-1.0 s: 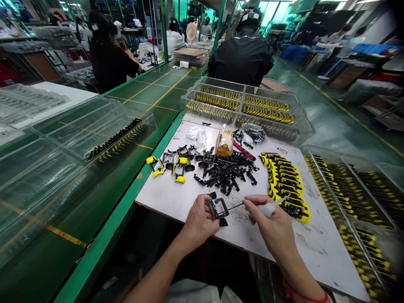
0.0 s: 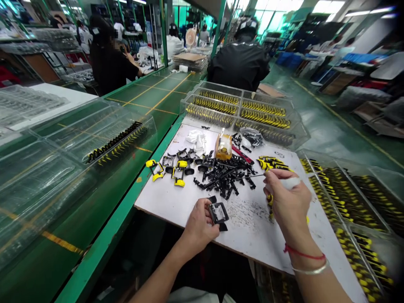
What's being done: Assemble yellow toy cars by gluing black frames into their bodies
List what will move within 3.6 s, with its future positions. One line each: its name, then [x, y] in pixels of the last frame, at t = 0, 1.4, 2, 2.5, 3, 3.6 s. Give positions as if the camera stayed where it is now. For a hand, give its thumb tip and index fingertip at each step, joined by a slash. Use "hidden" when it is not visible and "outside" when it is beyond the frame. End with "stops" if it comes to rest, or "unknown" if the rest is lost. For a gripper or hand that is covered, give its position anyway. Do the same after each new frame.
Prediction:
yellow and black toy car body: [218, 213] [231, 210] [232, 208] [238, 221] [270, 234] [301, 224]
small white glue bottle: [290, 183] [256, 209] [267, 223] [266, 233] [300, 254] [327, 242]
thin metal applicator stick: [258, 175] hidden hidden [224, 139] stops
left hand: [217, 227]/[212, 205] [215, 220]/[228, 203] [220, 219]/[214, 193] unknown
right hand: [267, 169]/[266, 169] [241, 203]/[235, 205] [250, 214]/[248, 208] [253, 229]/[255, 227] [290, 248]/[288, 241] [316, 235]/[316, 225]

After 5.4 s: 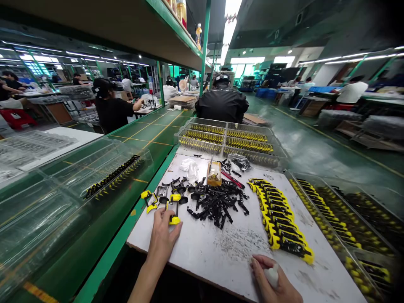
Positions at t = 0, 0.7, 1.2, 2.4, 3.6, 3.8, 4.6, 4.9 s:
yellow and black toy car body: [174, 210] [186, 232] [197, 235] [207, 242] [211, 251] [211, 252] [212, 254] [212, 255]
small white glue bottle: [272, 276] [245, 208] [249, 236] [241, 265] [233, 265] [232, 265] [229, 257] [230, 259]
black plastic frame strip: hidden hidden [229, 236] [222, 249] [213, 257] [213, 258] stops
left hand: [178, 221]/[176, 215] [188, 245]/[180, 222] [199, 237]/[200, 227] [208, 244]/[203, 231] [208, 242]/[210, 235] [208, 242]/[211, 237] [210, 245]/[212, 240] [213, 248]/[212, 241]
right hand: [254, 261]/[256, 259] [243, 211]/[241, 204] [234, 236]/[230, 232] [233, 259]/[228, 257] [229, 261]/[224, 263] [230, 263]/[224, 263] [229, 260]/[222, 256] [230, 262]/[223, 257]

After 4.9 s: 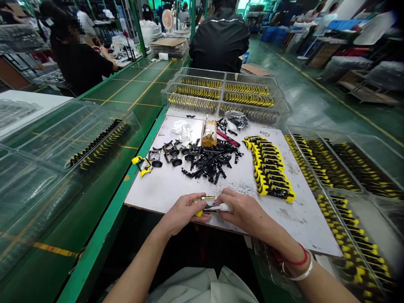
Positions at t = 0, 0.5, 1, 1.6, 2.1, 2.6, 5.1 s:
small white glue bottle: [223, 207] [224, 211] [226, 205] [223, 211] [235, 202] [234, 202] [224, 189]
left hand: [208, 201]/[208, 194] [209, 202]/[209, 195] [209, 201]/[209, 195] [211, 205]/[208, 194] [211, 206]/[208, 193] [214, 208]/[207, 191] [206, 208]/[202, 188]
right hand: [223, 209]/[217, 206] [225, 211]/[219, 208] [220, 208]/[219, 206] [224, 211]/[218, 209] [222, 204]/[219, 199] [220, 208]/[220, 203] [219, 192]/[219, 195]

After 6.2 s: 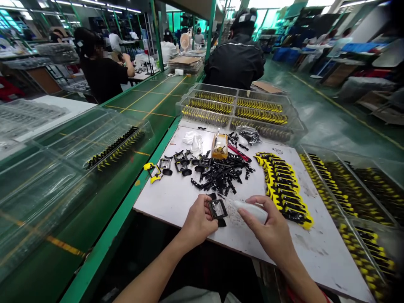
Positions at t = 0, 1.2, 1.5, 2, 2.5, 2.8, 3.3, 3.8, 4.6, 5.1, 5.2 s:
small white glue bottle: [254, 212] [243, 214] [244, 213] [243, 213] [255, 224] [256, 230] [253, 229] [268, 200] [243, 145] [255, 192] [253, 192]
thin metal applicator stick: hidden hidden hidden hidden hidden hidden hidden hidden [228, 141] [229, 195] [229, 195]
right hand: [241, 207]/[246, 202] [231, 207]/[232, 204] [232, 207]/[233, 204] [230, 206]/[231, 203] [243, 218]/[243, 215] [242, 223]/[243, 219] [240, 223]/[240, 220] [264, 194]/[259, 194] [235, 143]/[235, 142] [237, 187]/[240, 188] [235, 187]/[237, 189]

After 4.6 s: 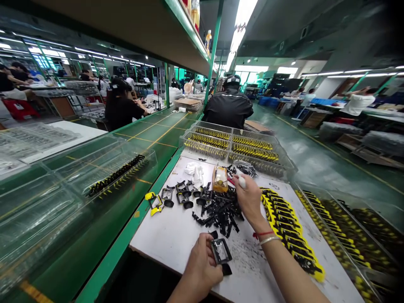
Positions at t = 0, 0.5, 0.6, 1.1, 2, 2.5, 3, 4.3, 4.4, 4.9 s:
yellow and black toy car body: [220, 252] [218, 251] [219, 252] [218, 250] [216, 250] [216, 250] [215, 249] [214, 246] [215, 245] [229, 244]
small white glue bottle: [241, 181] [257, 231] [255, 232] [250, 230] [259, 245] [258, 245] hidden [226, 231] [229, 235] [252, 244]
thin metal applicator stick: [227, 176] [232, 233] [231, 234] [232, 230] [235, 247] [235, 248] hidden hidden hidden hidden
left hand: [222, 271]/[216, 242] [220, 270]/[214, 241] [220, 270]/[214, 241] [220, 270]/[214, 241] [220, 271]/[214, 241] [219, 269]/[214, 241] [218, 269]/[212, 240] [215, 266]/[214, 233] [213, 264]/[212, 227] [214, 255]/[221, 232]
right hand: [234, 179]/[234, 178] [239, 224]/[241, 226] [237, 225]/[239, 226] [234, 223]/[236, 224] [240, 238]/[242, 238] [240, 239]/[243, 240] unknown

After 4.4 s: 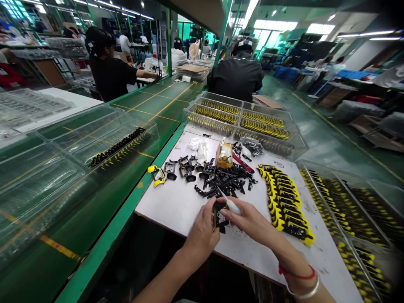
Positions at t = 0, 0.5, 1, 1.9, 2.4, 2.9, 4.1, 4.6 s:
yellow and black toy car body: [220, 215] [237, 215] [247, 224] [331, 253] [333, 248] [330, 247] [317, 247] hidden
small white glue bottle: [232, 206] [256, 216] [269, 239] [337, 273] [331, 262] [340, 270] hidden hidden
black plastic frame strip: hidden [230, 215] [238, 227] [301, 248] [301, 242] [302, 243] hidden hidden
left hand: [214, 229]/[216, 199] [216, 222]/[226, 204] [227, 225]/[224, 217] [284, 242]/[286, 229] [288, 238]/[285, 221] [286, 239]/[281, 219] [207, 190]/[208, 183] [154, 169]/[157, 164]
right hand: [222, 209]/[218, 203] [239, 212]/[238, 215] [252, 233]/[250, 219] [318, 258]/[321, 250] [316, 252]/[321, 244] [320, 256]/[325, 250] unknown

